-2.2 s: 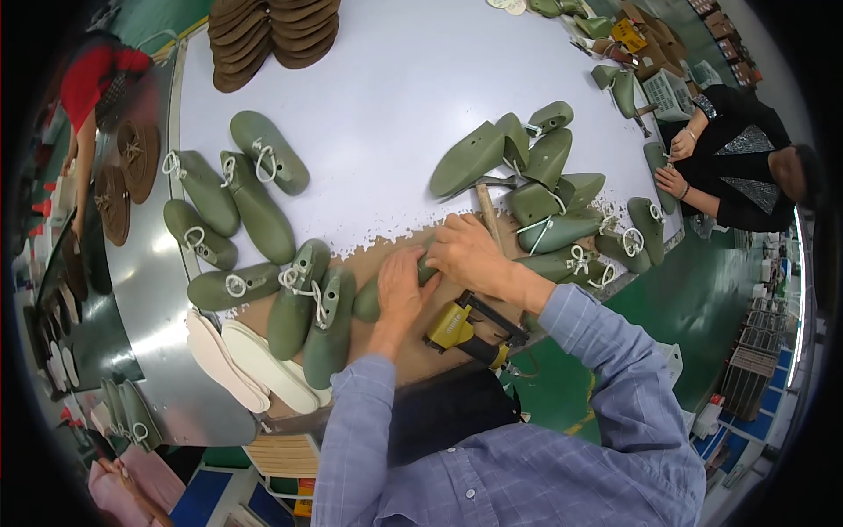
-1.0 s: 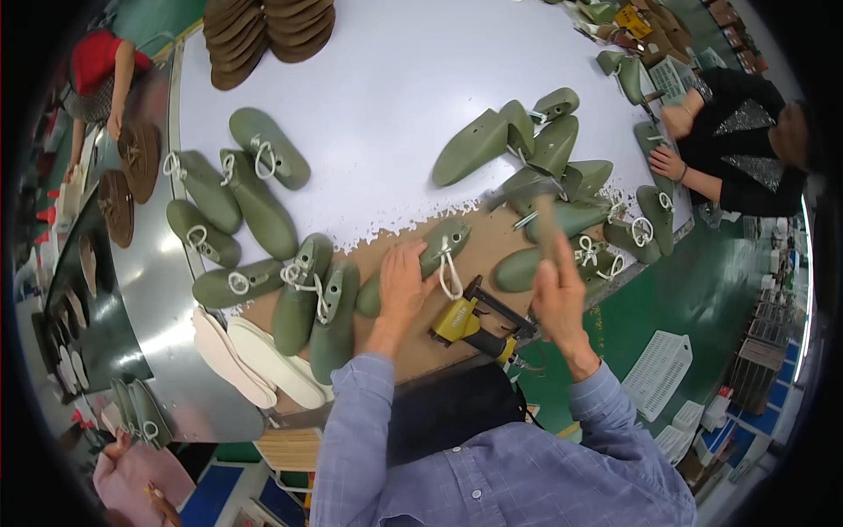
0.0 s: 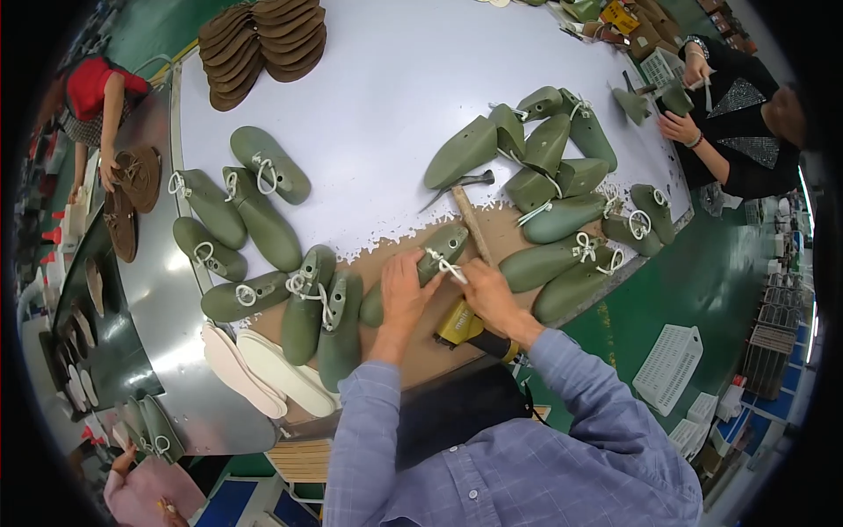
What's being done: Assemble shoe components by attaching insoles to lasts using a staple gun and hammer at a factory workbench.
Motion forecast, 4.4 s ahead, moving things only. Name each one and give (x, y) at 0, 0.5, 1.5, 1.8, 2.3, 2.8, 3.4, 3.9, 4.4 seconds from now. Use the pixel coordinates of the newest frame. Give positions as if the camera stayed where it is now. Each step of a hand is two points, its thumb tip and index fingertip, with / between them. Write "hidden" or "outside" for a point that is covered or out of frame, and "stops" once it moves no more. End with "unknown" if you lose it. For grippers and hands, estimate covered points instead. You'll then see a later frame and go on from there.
wooden-handled hammer: (469, 216) (469, 216) (467, 201) (545, 229) (520, 238) (485, 276) stops
green shoe last with white cord: (414, 273) (410, 275) (410, 275) (408, 275) (415, 275) (329, 210) (320, 203) stops
green shoe last with white cord: (461, 153) (461, 153) (461, 153) (461, 153) (461, 153) (461, 153) (427, 179) (418, 284) (408, 282)
green shoe last with detached heel: (547, 142) (547, 142) (547, 142) (547, 142) (547, 142) (547, 142) (547, 142) (547, 142) (508, 162)
green shoe last with detached heel: (581, 175) (581, 175) (581, 175) (581, 175) (581, 175) (581, 175) (581, 175) (581, 175) (493, 232)
left hand: (436, 277)/(419, 256) (434, 277)/(416, 255) (435, 274)/(414, 255) (437, 276)/(416, 256) (437, 281)/(416, 259) (330, 195)/(301, 192) (446, 249)/(445, 199) (436, 298)/(423, 275) (436, 277)/(426, 267)
right hand: (459, 283)/(456, 276) (451, 254)/(449, 250) (473, 238)/(472, 208) (543, 261)/(552, 223) (523, 275)/(525, 241) (503, 223)/(507, 213) (448, 219)/(458, 217) (454, 225)/(464, 187) (514, 164)/(509, 179)

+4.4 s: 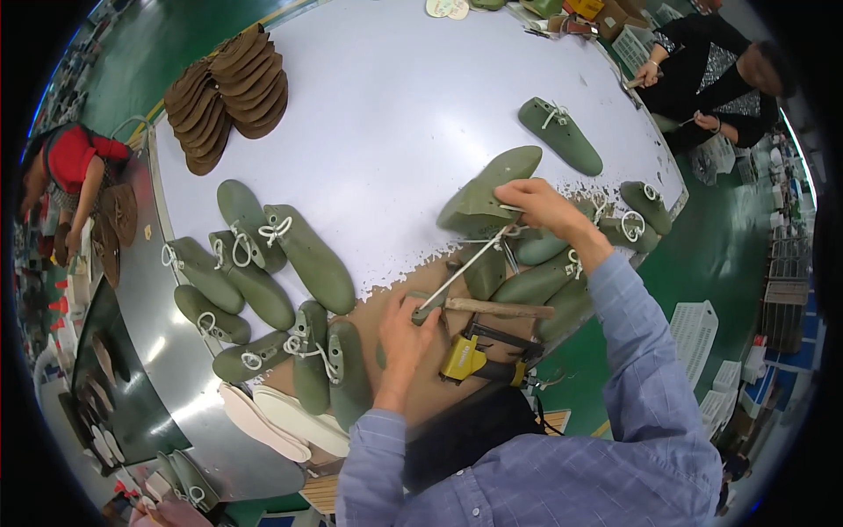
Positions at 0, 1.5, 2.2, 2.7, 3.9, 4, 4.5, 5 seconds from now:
green shoe last with white cord: (408, 323) (373, 281) (378, 294) (413, 317) (402, 332) stops
green shoe last with detached heel: (490, 192) (436, 226) (450, 212) stops
green shoe last with detached heel: (483, 267) (450, 285) (463, 271) stops
left hand: (436, 312)/(425, 304) (423, 294)/(417, 270) (421, 309)/(392, 281) (430, 322)/(423, 290) (435, 319)/(410, 303) stops
right hand: (498, 190)/(495, 204) (489, 218)/(464, 204) (403, 264)/(401, 246) (441, 263)/(450, 249) (439, 310)/(436, 304) (436, 312)/(436, 308) (429, 309)/(435, 303) (455, 292)/(445, 285)

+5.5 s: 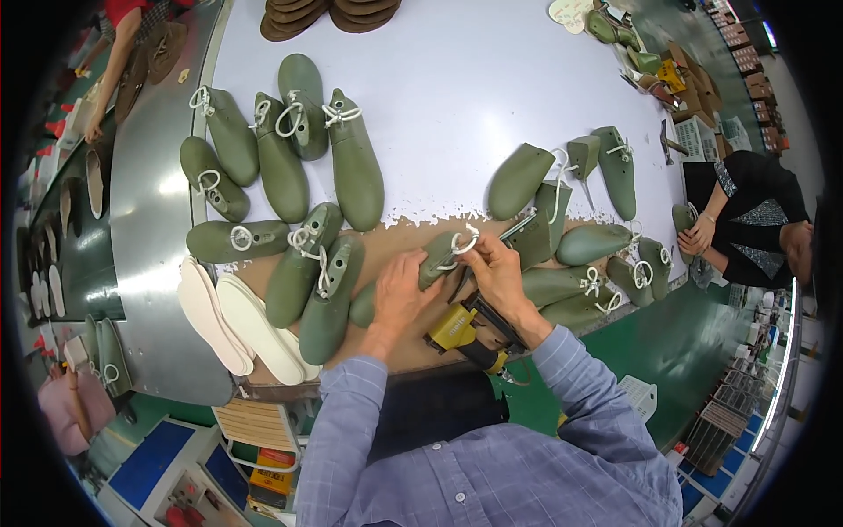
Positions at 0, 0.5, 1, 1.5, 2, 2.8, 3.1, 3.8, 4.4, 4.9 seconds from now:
wooden-handled hammer: (482, 285) (482, 285) (496, 282) (575, 239) (531, 234) (510, 238) (431, 180) stops
green shoe last with white cord: (412, 277) (408, 277) (410, 278) (410, 278) (405, 280) (410, 280) (403, 233) (466, 236) stops
green shoe last with white cord: (237, 240) (237, 240) (237, 240) (237, 240) (237, 240) (237, 240) (237, 240) (237, 240) (214, 257) (235, 221)
white insole: (212, 319) (212, 319) (212, 319) (212, 319) (212, 319) (212, 319) (212, 319) (212, 319) (212, 323) (211, 359)
blue-green shoe last with white cord: (591, 242) (591, 242) (591, 242) (591, 242) (591, 242) (591, 242) (562, 241) (533, 208) stops
blue-green shoe last with white cord: (331, 300) (331, 300) (331, 300) (331, 300) (331, 300) (331, 300) (331, 300) (323, 290) (323, 317) (323, 317)
left hand: (436, 280)/(423, 255) (434, 280)/(421, 255) (435, 278)/(421, 255) (435, 278)/(422, 254) (434, 284)/(419, 259) (434, 285)/(419, 260) (416, 245)/(394, 224) (334, 272)/(325, 255) (237, 338)/(218, 341) (190, 368)/(189, 358)
right hand: (461, 250)/(459, 243) (457, 262)/(460, 251) (506, 297)/(501, 272) (557, 256)/(584, 220) (522, 262)/(534, 219) (501, 255)/(502, 228) (564, 230)/(571, 218) (371, 257)/(366, 234) (246, 269)/(231, 235) (252, 230)/(245, 206)

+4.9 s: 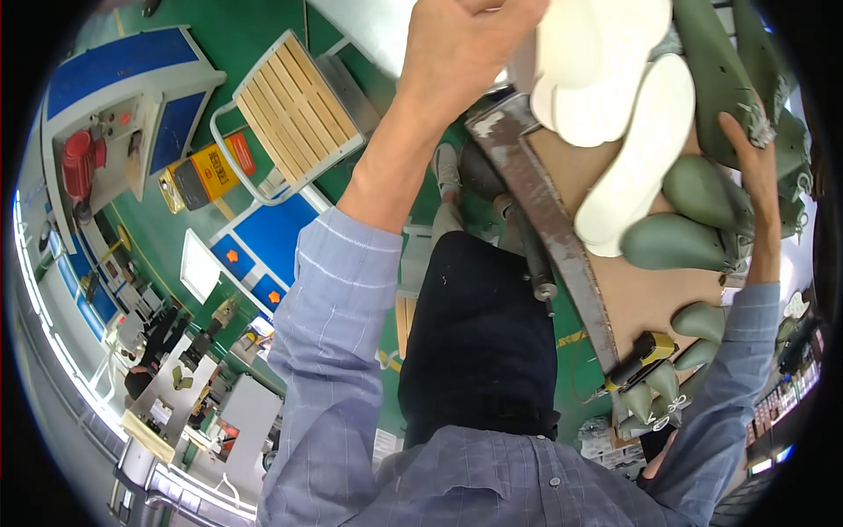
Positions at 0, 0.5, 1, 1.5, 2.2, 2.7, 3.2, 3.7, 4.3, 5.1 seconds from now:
yellow and black staple gun: (641, 361) (641, 361) (641, 361) (641, 361) (651, 364) (518, 363) (502, 358) (494, 349) (497, 350) (442, 333)
green shoe last with white cord: (722, 79) (775, 186) (479, 289) (456, 304) (476, 280) (470, 287) (469, 286) (468, 284) (470, 286) (479, 289)
white insole: (569, 46) (560, 35) (496, 231) (469, 303) (483, 281) (476, 289) stops
left hand: (551, 1)/outside (603, 58)/outside (430, 226)/(523, 225) (442, 345)/(430, 293) (503, 289)/(531, 283) (490, 294)/(515, 279) (485, 287)/(510, 272) (483, 284)/(513, 277) (485, 286)/(514, 277) (440, 280)/(452, 263)
right hand: (729, 116)/(731, 90) (758, 295)/(759, 190) (484, 369)/(520, 330) (474, 323)/(489, 307) (631, 350)/(660, 356) (498, 373)/(516, 347) (480, 368)/(506, 336) (467, 359)/(501, 325) (469, 354)/(504, 326) (432, 346)/(457, 307)

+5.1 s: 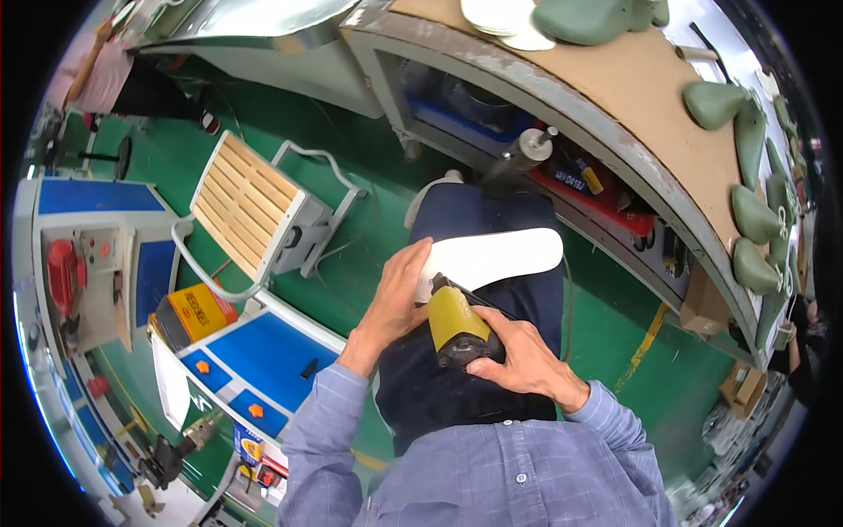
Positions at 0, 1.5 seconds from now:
yellow and black staple gun: (460, 324) (559, 330)
green shoe last with white cord: (485, 266) outside
left hand: (439, 301)/(430, 245) (237, 7)/(225, 1)
right hand: (465, 371)/(475, 310) (588, 241)/(604, 213)

